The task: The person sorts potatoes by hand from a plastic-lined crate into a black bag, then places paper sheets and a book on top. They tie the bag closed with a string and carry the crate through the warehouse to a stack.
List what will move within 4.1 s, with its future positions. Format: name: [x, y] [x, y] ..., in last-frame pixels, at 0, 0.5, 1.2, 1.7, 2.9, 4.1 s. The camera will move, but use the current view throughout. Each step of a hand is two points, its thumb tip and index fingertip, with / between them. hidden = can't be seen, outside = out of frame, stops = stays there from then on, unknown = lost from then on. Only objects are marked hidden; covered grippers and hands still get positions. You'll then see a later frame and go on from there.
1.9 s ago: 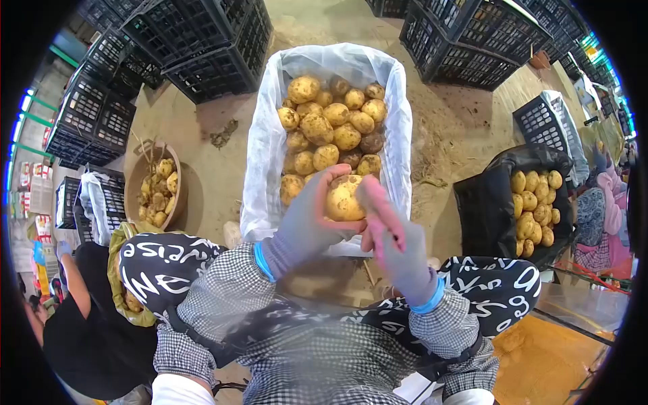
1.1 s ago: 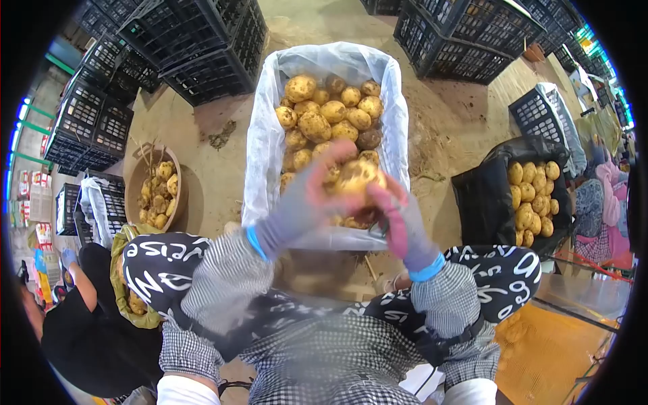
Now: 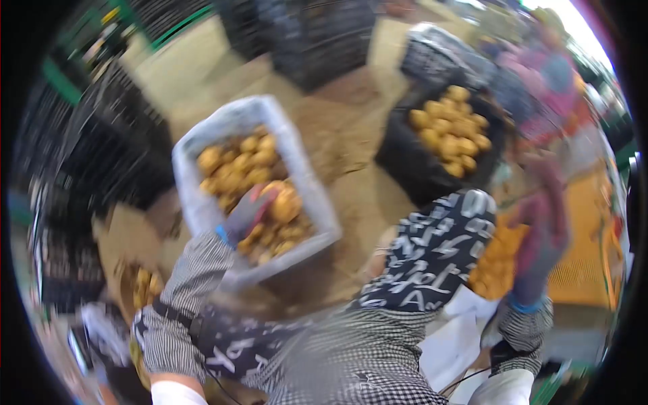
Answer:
smooth yellow potato: [282, 201] [274, 225] [286, 226] [423, 128] [417, 124] [417, 124]
speckled yellow potato: hidden hidden hidden hidden [481, 83] [430, 90]
left hand: [274, 193]/[274, 190] [242, 225]/[244, 211] [266, 233]/[265, 211] [267, 212]/[263, 206] [316, 236]/[308, 221] [320, 222]/[317, 214]
right hand: [541, 195]/[541, 163] [269, 213]/[260, 204] [282, 233]/[275, 198] [438, 124]/[444, 116] [463, 107]/[471, 105] [480, 142]/[489, 132]

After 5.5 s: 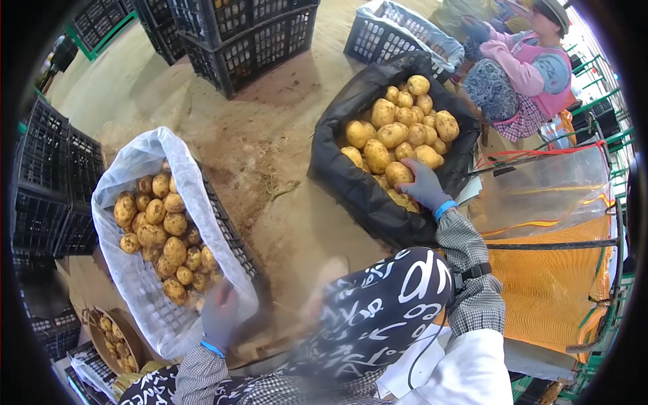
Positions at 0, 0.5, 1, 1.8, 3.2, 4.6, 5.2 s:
dirt-spotted yellow potato: hidden hidden [193, 269] [185, 318] [242, 197] hidden hidden
small knife with green string: hidden hidden [237, 254] hidden [265, 232] hidden hidden
left hand: [232, 294]/[227, 282] [199, 307]/[197, 293] [202, 282]/[188, 257] [158, 312]/[182, 308] [201, 302]/[202, 284] [172, 348]/[162, 309] [158, 335]/[152, 303]
right hand: [400, 186]/[404, 161] [424, 136]/[417, 117] [231, 290]/[224, 262] [185, 306]/[182, 281] [257, 193]/[235, 182] [176, 340]/[170, 310] [187, 346]/[164, 299]

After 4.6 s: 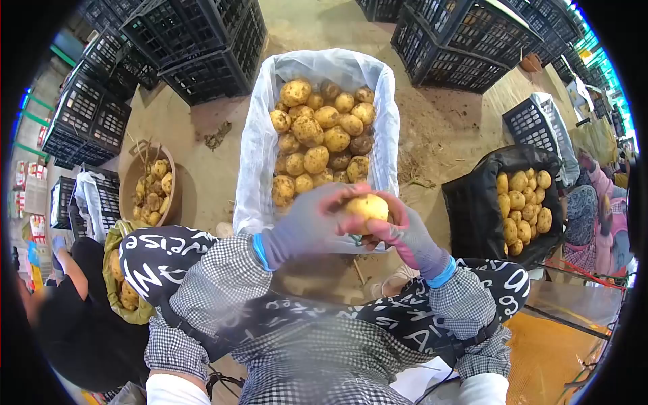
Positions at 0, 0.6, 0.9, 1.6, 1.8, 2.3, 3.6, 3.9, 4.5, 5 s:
oval yellow potato: [367, 211] [358, 209] [356, 206] [360, 199] [368, 202] [369, 200] [505, 247] hidden hidden hidden
small knife with green string: hidden hidden [383, 187] [383, 215] [382, 223] hidden hidden hidden hidden hidden
left hand: [362, 229]/[362, 191] [350, 208]/[348, 179] [357, 212]/[359, 183] [360, 221]/[359, 179] [364, 225]/[369, 181] [354, 213]/[358, 181] [301, 190]/[305, 189] [293, 177]/[289, 162] [318, 189]/[302, 181] [354, 146]/[359, 149]
right hand: [371, 224]/[363, 197] [351, 239]/[358, 185] [348, 233]/[362, 179] [381, 195]/[369, 189] [384, 192]/[369, 184] [375, 230]/[366, 170] [507, 232]/[507, 228] [544, 213]/[545, 194] [450, 211]/[446, 186] [401, 204]/[419, 168]

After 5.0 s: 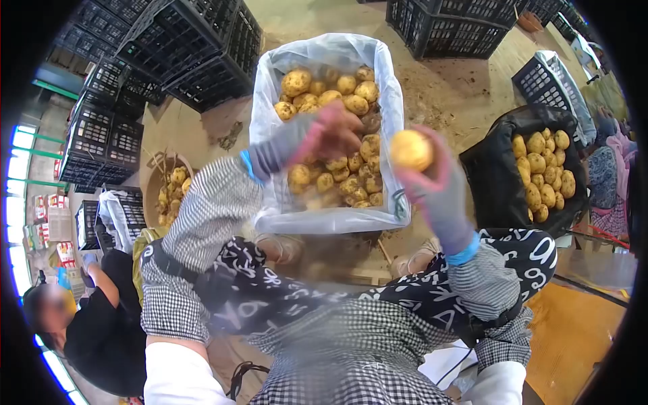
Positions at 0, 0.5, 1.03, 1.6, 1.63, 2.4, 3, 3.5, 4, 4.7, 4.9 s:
large yellow potato: hidden hidden [377, 171] [363, 178] [363, 177] [349, 175] [350, 173] [349, 185] [337, 170] [337, 180] [337, 184]
left hand: [343, 119]/[354, 123] [358, 175]/[361, 156] [383, 154]/[381, 159] [336, 164]/[343, 157] [342, 170]/[345, 156] [349, 191]/[340, 147] [335, 170]/[337, 142] [357, 210]/[350, 157] [346, 185]/[331, 151] [334, 183]/[333, 167] [321, 168]/[347, 176]

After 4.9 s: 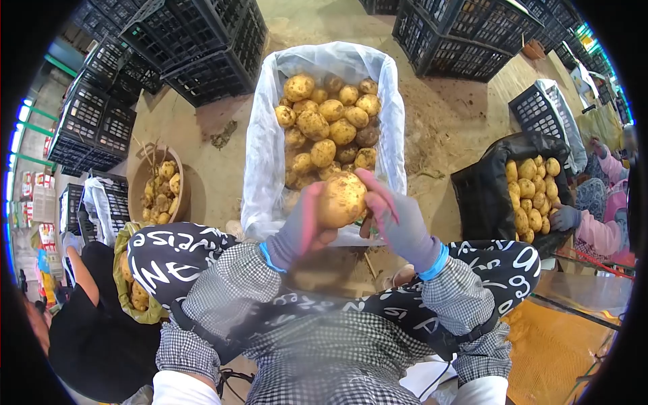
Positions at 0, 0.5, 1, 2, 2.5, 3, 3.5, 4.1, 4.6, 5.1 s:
large yellow potato: [340, 200] [346, 198] [348, 195] [375, 198] [552, 189] [545, 197] hidden hidden hidden hidden
small speckled potato: hidden hidden hidden [533, 238] [533, 238] [553, 232] [575, 225] hidden hidden hidden
empty black plastic crate: [182, 30] [182, 30] [182, 30] [182, 30] [182, 30] [182, 30] [182, 30] [182, 30] [165, 6] [164, 11]
left hand: [327, 182]/[350, 193] [328, 180]/[353, 194] [328, 180]/[347, 202] [340, 187]/[347, 165] [545, 162]/[530, 160] [556, 202]/[545, 187] [540, 242]/[546, 229] [274, 80]/[264, 61] [113, 30]/[101, 51] [136, 36]/[131, 28]
right hand: [366, 207]/[368, 166] [374, 195]/[366, 166] [357, 210]/[342, 183] [399, 202]/[373, 189] [544, 197]/[563, 189] [526, 235]/[530, 234] [571, 223]/[577, 227] [546, 180]/[545, 167] outside outside

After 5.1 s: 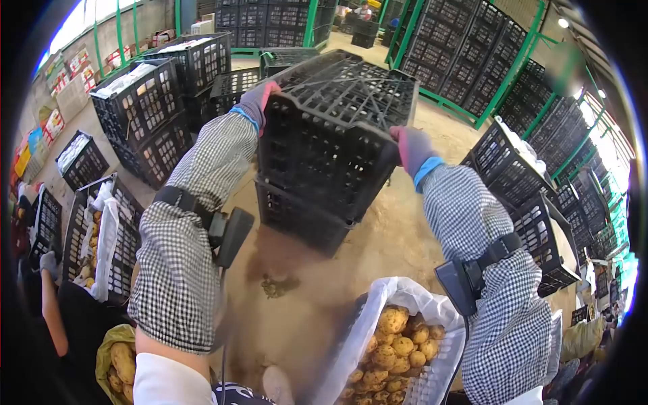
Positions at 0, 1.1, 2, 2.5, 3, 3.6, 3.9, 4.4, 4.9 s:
empty black plastic crate: [339, 132] [560, 306] [535, 343] [535, 343] [535, 343] hidden hidden hidden hidden
white-lined crate of potatoes: [390, 354] [390, 354] [390, 354] [379, 364] [345, 334] [347, 335] [359, 326] [445, 353] [445, 353]
wooden stool with gray cushion: hidden hidden hidden hidden outside outside [368, 397] hidden hidden
right hand: [387, 138]/[385, 138] [521, 394]/[519, 388] [515, 374]/[512, 373] [427, 393]/[422, 384] [365, 388]/[372, 374] [336, 390]/[331, 381] [472, 393]/[476, 385] outside unknown

